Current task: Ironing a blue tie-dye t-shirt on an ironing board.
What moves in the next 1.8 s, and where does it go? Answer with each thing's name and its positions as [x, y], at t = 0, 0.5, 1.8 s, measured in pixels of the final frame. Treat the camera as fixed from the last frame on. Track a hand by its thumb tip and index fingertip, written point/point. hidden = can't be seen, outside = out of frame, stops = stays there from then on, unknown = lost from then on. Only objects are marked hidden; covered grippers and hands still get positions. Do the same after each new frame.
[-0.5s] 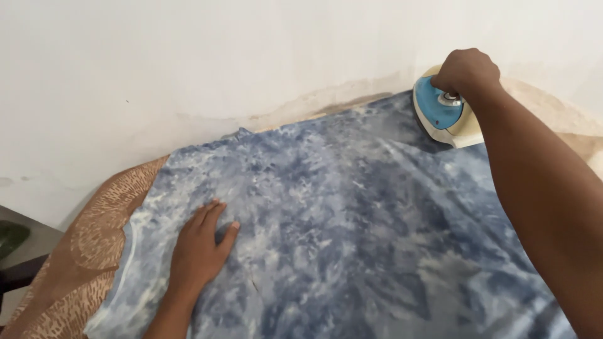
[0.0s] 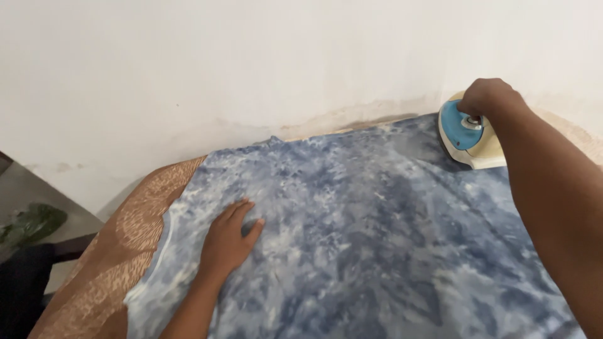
blue and cream iron: [470, 133] [511, 200] [495, 166]
right hand: [463, 110]/[474, 115] [495, 173]/[516, 180] [484, 140]/[500, 148]

